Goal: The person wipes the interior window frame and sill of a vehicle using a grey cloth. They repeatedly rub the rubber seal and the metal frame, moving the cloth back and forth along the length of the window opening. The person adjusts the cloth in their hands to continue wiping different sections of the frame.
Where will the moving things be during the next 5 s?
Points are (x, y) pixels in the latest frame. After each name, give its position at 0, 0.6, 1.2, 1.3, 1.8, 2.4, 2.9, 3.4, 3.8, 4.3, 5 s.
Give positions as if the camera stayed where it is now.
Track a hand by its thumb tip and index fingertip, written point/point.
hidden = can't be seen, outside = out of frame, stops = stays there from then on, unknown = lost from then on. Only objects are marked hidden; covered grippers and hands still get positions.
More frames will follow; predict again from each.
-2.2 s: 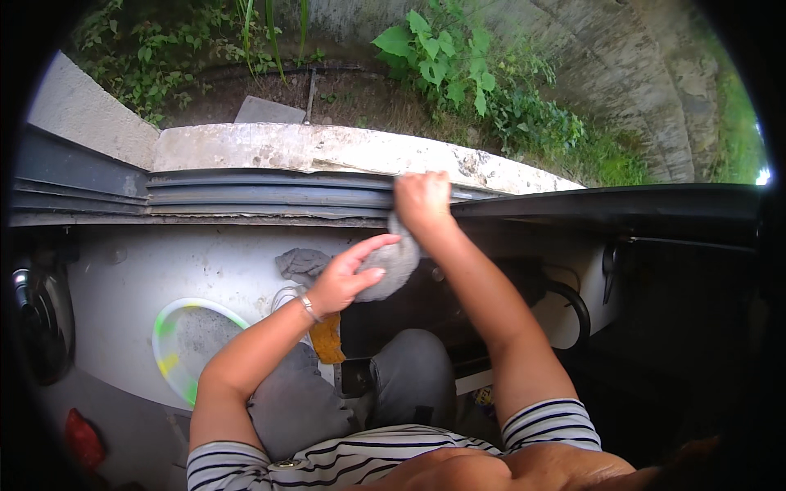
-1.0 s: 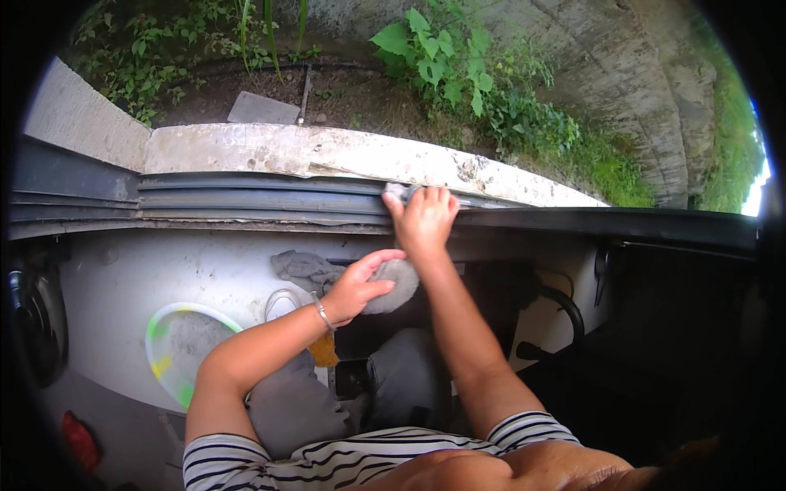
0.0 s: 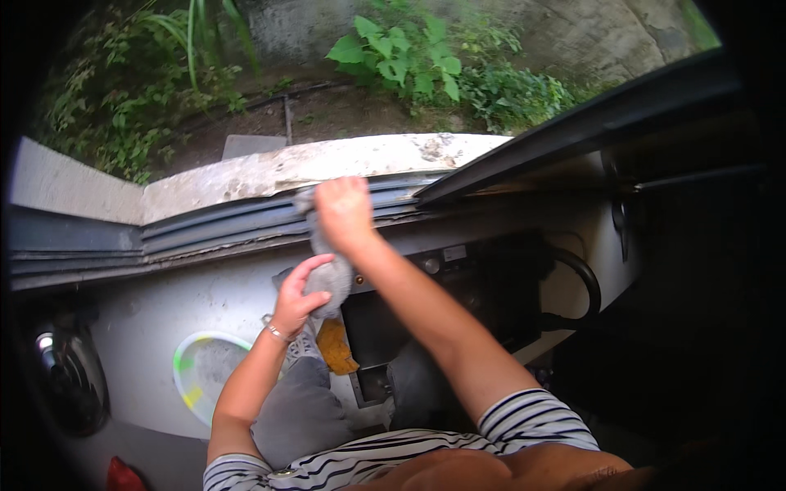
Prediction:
grey cloth: (329, 270) (307, 266) (251, 248) (268, 243) (256, 222) (297, 231) (326, 215) (309, 212) (307, 209) (273, 223) (251, 220)
left hand: (328, 297)/(329, 258) (310, 299)/(307, 263) (243, 239)/(239, 219) (258, 232)/(258, 208) (302, 218)/(297, 202) (293, 224)/(291, 199) (314, 208)/(307, 195) (300, 226)/(298, 203) (261, 224)/(255, 205) (246, 226)/(239, 210) (235, 226)/(227, 210)
right hand: (321, 196)/(329, 197) (290, 209)/(298, 201) (250, 231)/(254, 209) (273, 234)/(275, 208) (313, 225)/(301, 206) (320, 219)/(328, 204) (353, 183)/(357, 186) (301, 235)/(326, 191) (264, 236)/(285, 195) (252, 233)/(257, 214) (236, 237)/(246, 212)

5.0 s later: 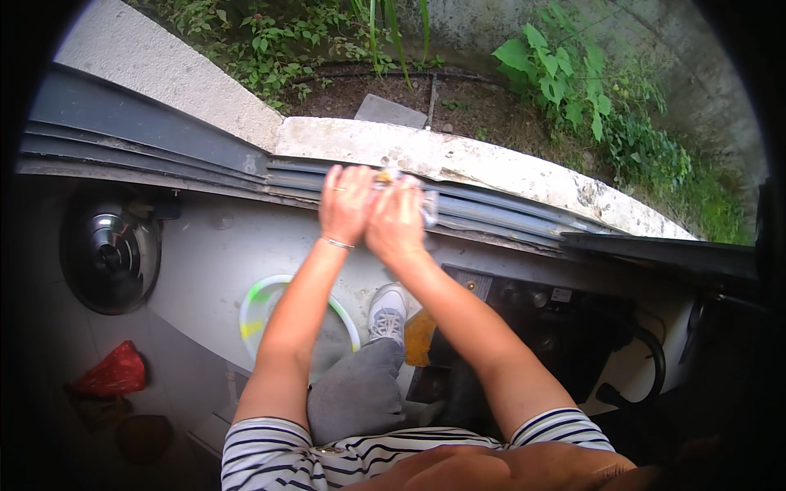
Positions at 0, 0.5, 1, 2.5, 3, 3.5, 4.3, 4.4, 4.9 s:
grey cloth: (393, 191) (344, 188) (448, 201) (439, 202) stops
left hand: (373, 191)/(369, 173) (315, 180)/(306, 155) (292, 158)/(265, 154) (279, 176)/(272, 164) (270, 176)/(264, 153) (295, 161)/(279, 157) (291, 156)/(287, 157) (293, 157)/(288, 157) (321, 88)/(315, 97)
right hand: (373, 203)/(391, 182) (370, 203)/(365, 185) (488, 174)/(490, 163) (478, 177)/(483, 170) stops

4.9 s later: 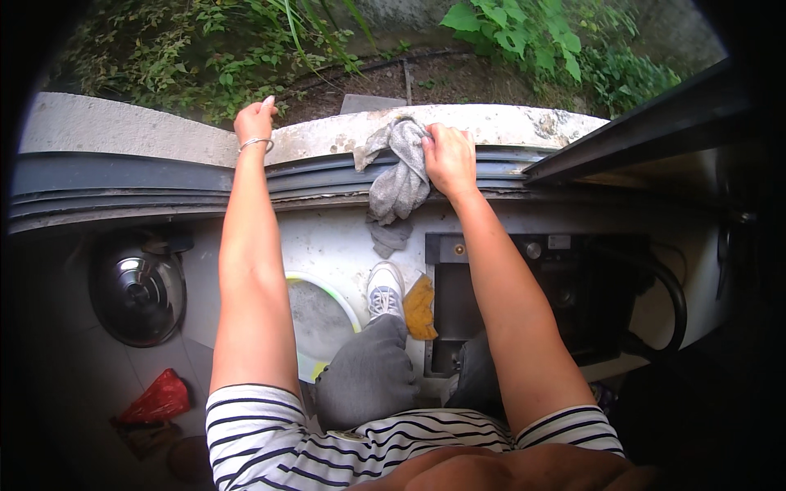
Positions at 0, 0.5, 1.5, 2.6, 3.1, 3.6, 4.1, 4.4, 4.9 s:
left hand: (277, 103)/(276, 112) (290, 166)/(260, 168) (281, 109)/(275, 102) (286, 164)/(272, 165) (284, 165)/(269, 168) (286, 165)/(279, 167) (274, 131)/(275, 134) (267, 136)/(265, 136) (282, 165)/(276, 166)

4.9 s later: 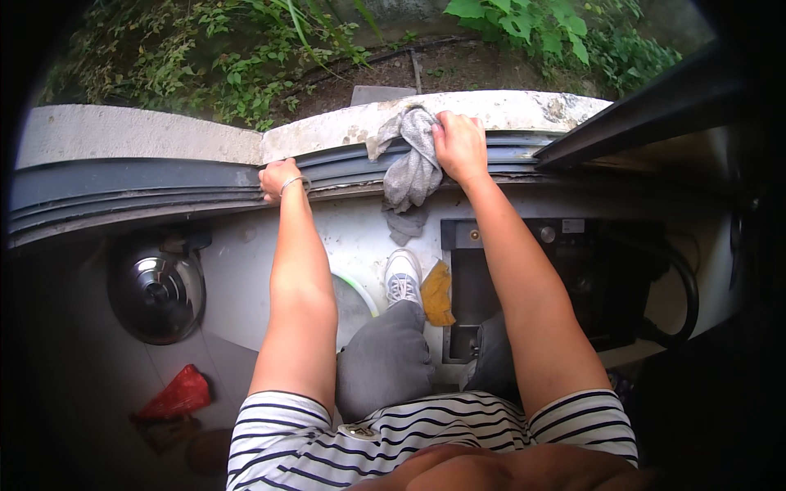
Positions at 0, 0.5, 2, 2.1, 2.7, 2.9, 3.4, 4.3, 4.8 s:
grey cloth: (411, 164) (410, 165) (283, 266) (275, 280) (308, 236) (310, 211) (314, 193) (171, 158) (256, 176)
left hand: (293, 160)/(287, 162) (282, 131)/(281, 132) (224, 293)/(227, 250) (213, 304)/(207, 268) (325, 259)/(303, 217) (357, 235)/(327, 202) (283, 208)/(292, 192) (238, 219)/(214, 205) (321, 219)/(309, 201)
right hand: (434, 126)/(439, 121) (433, 127)/(438, 121) (385, 260)/(389, 245) (379, 261)/(377, 249) (310, 247)/(303, 231) (280, 207)/(282, 192) (242, 217)/(235, 165) (118, 246)/(85, 177) (241, 189)/(220, 161)

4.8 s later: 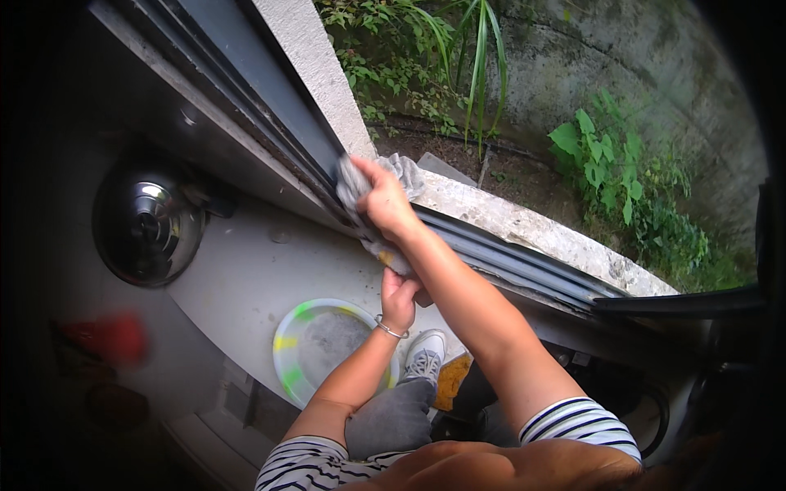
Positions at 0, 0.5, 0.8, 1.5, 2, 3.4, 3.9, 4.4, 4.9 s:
grey cloth: (378, 199) (389, 195) (406, 210) (394, 209) (465, 287) (454, 240) (457, 240) (459, 238) (421, 246)
left hand: (416, 276)/(410, 253) (400, 270)/(394, 240) (415, 283)/(414, 265) (412, 290)/(410, 273) (453, 317)/(461, 290) (424, 287)/(420, 269) (421, 285)/(416, 266) (418, 285)/(414, 268) (393, 263)/(389, 245)
right hand: (358, 201)/(349, 158) (297, 200)/(309, 117) (360, 227)/(355, 185) (358, 212)/(350, 189) (444, 221)/(441, 206) (367, 216)/(369, 205) (360, 207)/(370, 194) (375, 217)/(375, 206) (380, 189)/(377, 184)

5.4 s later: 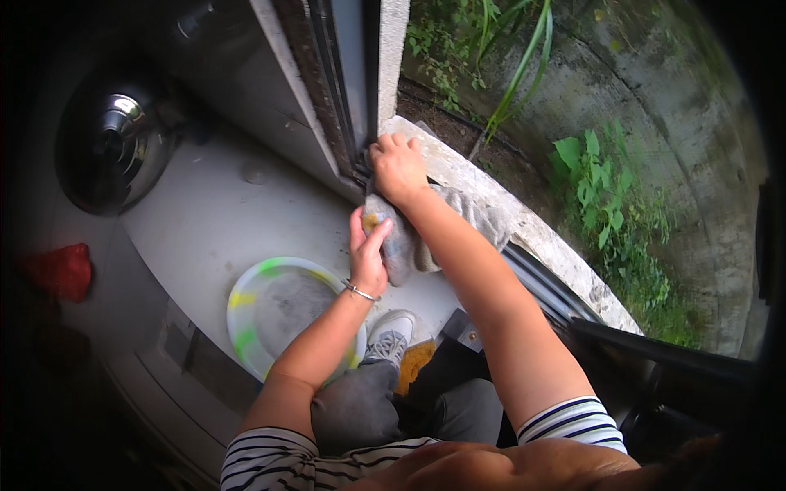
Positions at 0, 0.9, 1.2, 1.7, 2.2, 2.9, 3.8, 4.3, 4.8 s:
grey cloth: (424, 227) (411, 208) (401, 203) (443, 232) (470, 242) (466, 240) (540, 368) (452, 348) (485, 325)
left hand: (386, 223)/(374, 203) (358, 168)/(353, 139) (362, 172)/(355, 145) (420, 227)/(416, 180) (462, 211)/(427, 181) (453, 202)/(444, 192) (502, 341)/(519, 325) (467, 314)/(478, 324) (450, 328)/(474, 294)
right hand: (377, 164)/(376, 155) (547, 254)/(548, 256) (541, 249)/(542, 254) (542, 251)/(543, 253) (545, 254)/(549, 253) (524, 255)/(531, 259) (563, 364)/(577, 348) (468, 331)/(465, 301) (523, 339)/(536, 330)

